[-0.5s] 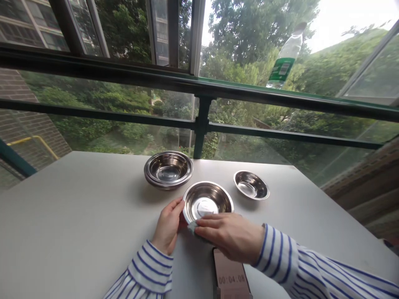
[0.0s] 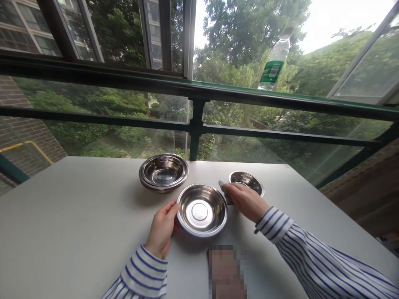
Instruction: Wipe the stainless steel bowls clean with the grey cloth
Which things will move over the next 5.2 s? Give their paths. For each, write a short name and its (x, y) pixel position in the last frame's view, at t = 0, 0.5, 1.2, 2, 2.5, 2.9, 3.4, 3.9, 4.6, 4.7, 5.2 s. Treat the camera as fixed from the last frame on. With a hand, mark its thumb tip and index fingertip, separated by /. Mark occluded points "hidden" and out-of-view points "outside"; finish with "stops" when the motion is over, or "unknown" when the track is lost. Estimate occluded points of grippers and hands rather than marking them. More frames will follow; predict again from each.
medium stainless steel bowl: (201, 211) (200, 211) (196, 203) (199, 197) (204, 203) (205, 203) (208, 206) (209, 208) (209, 201) (208, 205) (206, 204)
grey cloth: (226, 193) (238, 214) (233, 227) (221, 190) (211, 197) (209, 201) (210, 202) (215, 202) (208, 204) (207, 206) (206, 203)
left hand: (183, 204)/(183, 199) (179, 216)/(176, 201) (196, 227)/(200, 222) (188, 189)/(190, 190) (197, 209)/(200, 199) (197, 214)/(200, 201) (195, 215)/(198, 204) (199, 217)/(202, 207) (193, 216)/(196, 206) (194, 216)/(196, 207) (191, 212)/(194, 203)
right hand: (231, 195)/(221, 188) (241, 199)/(233, 184) (237, 223)/(228, 211) (222, 197)/(218, 185) (211, 216)/(207, 197) (210, 220)/(204, 202) (213, 218)/(207, 200) (217, 216)/(212, 197) (207, 228)/(200, 213) (212, 220)/(206, 203) (209, 224)/(200, 205)

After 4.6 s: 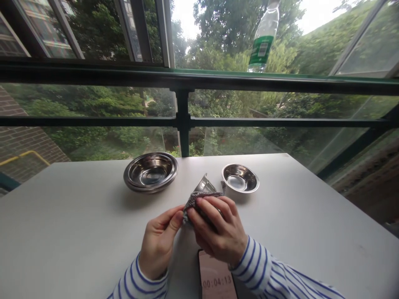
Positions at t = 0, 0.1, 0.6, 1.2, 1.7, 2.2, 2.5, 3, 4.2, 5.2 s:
medium stainless steel bowl: (201, 199) (200, 202) (196, 201) (191, 204) (194, 198) (193, 199) (196, 204) (201, 206) (200, 205) (199, 200)
grey cloth: (198, 202) (197, 204) (195, 201) (202, 196) (197, 204) (194, 205) (206, 197) (215, 200) (209, 194) (199, 202)
left hand: (182, 216)/(186, 205) (183, 216)/(187, 206) (180, 211)/(184, 201) (178, 207)/(182, 197) (182, 216)/(186, 199) (182, 219)/(185, 202) (188, 222)/(194, 208) (186, 225)/(193, 211) (185, 221)/(190, 206) (184, 223)/(189, 206)
right hand: (198, 227)/(188, 212) (203, 219)/(195, 201) (199, 222)/(189, 204) (206, 215)/(196, 197) (204, 227)/(192, 209) (201, 235)/(188, 220) (211, 210)/(203, 191) (218, 200)/(209, 184) (213, 208)/(204, 190) (203, 231)/(190, 214)

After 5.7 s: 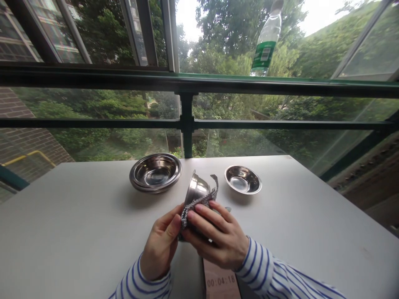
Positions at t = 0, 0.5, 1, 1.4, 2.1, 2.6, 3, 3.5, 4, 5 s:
medium stainless steel bowl: (197, 199) (203, 205) (204, 208) (211, 210) (209, 211) (203, 210) (204, 204) (196, 198) (204, 206) (204, 202)
grey cloth: (197, 207) (209, 198) (215, 198) (226, 203) (223, 205) (210, 198) (203, 204) (194, 209) (210, 196) (202, 204)
left hand: (179, 217)/(186, 204) (194, 230)/(200, 212) (196, 232)/(203, 215) (193, 234)/(201, 217) (192, 233)/(201, 216) (189, 228)/(196, 210) (189, 229)/(196, 210) (176, 212)/(188, 200) (191, 225)/(195, 208) (187, 222)/(193, 206)
right hand: (197, 240)/(182, 233) (214, 218)/(204, 198) (219, 210)/(211, 191) (228, 195)/(217, 182) (226, 197)/(216, 184) (217, 212)/(208, 193) (210, 230)/(198, 210) (195, 243)/(182, 235) (215, 216)/(206, 196) (207, 227)/(196, 210)

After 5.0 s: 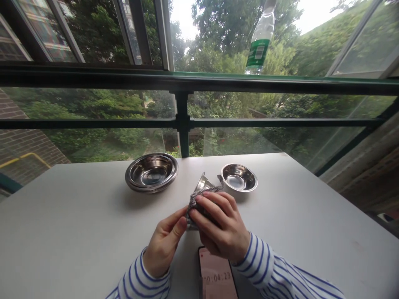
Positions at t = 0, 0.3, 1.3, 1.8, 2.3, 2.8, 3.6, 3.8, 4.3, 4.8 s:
medium stainless steel bowl: (201, 200) (205, 207) (202, 204) (200, 203) (198, 196) (192, 196) (194, 206) (195, 204) (197, 207) (200, 208)
grey cloth: (199, 202) (217, 198) (214, 198) (210, 194) (198, 202) (194, 207) (212, 199) (201, 201) (202, 201) (205, 201)
left hand: (184, 221)/(190, 205) (189, 226)/(196, 211) (190, 223)/(197, 208) (192, 222)/(199, 207) (186, 215)/(191, 203) (181, 213)/(190, 200) (182, 210)/(194, 205) (183, 212)/(194, 205) (187, 216)/(198, 204) (194, 222)/(204, 208)
right hand: (204, 225)/(192, 209) (220, 196)/(210, 182) (219, 202)/(209, 185) (216, 208)/(206, 191) (202, 229)/(189, 214) (196, 237)/(181, 230) (216, 206)/(207, 189) (208, 224)/(196, 207) (208, 221)/(198, 204) (211, 219)/(200, 202)

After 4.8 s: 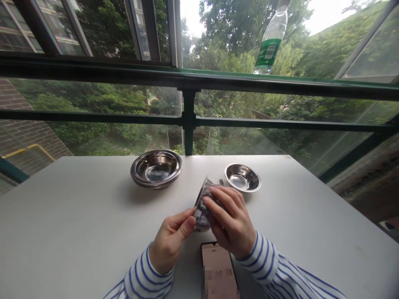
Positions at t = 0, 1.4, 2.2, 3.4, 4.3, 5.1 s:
medium stainless steel bowl: (203, 206) (207, 207) (202, 205) (201, 198) (197, 196) (198, 196)
grey cloth: (208, 199) (217, 195) (208, 197) (205, 200) (198, 206) (206, 200)
left hand: (197, 219)/(207, 206) (197, 223)/(208, 211) (190, 217)/(198, 203) (191, 220)/(198, 204) (181, 209)/(189, 195) (194, 221)/(200, 206)
right hand: (213, 217)/(204, 200) (221, 204)/(212, 187) (212, 221)/(202, 202) (211, 224)/(200, 204) (197, 239)/(184, 230) (207, 227)/(197, 210)

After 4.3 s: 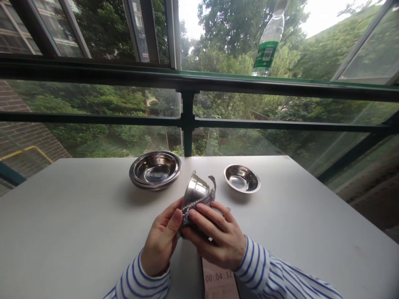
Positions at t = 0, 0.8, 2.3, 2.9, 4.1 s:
medium stainless steel bowl: (196, 198) (197, 198) (197, 197) (200, 207) (199, 202)
grey cloth: (197, 208) (205, 202) (204, 203) (210, 201) (202, 205)
left hand: (180, 211)/(188, 197) (193, 223)/(199, 207) (192, 223)/(199, 208) (194, 229)/(202, 214) (186, 216)/(195, 205)
right hand: (196, 241)/(183, 232) (207, 229)/(197, 211) (207, 232)/(196, 215) (216, 218)/(208, 198) (208, 227)/(198, 209)

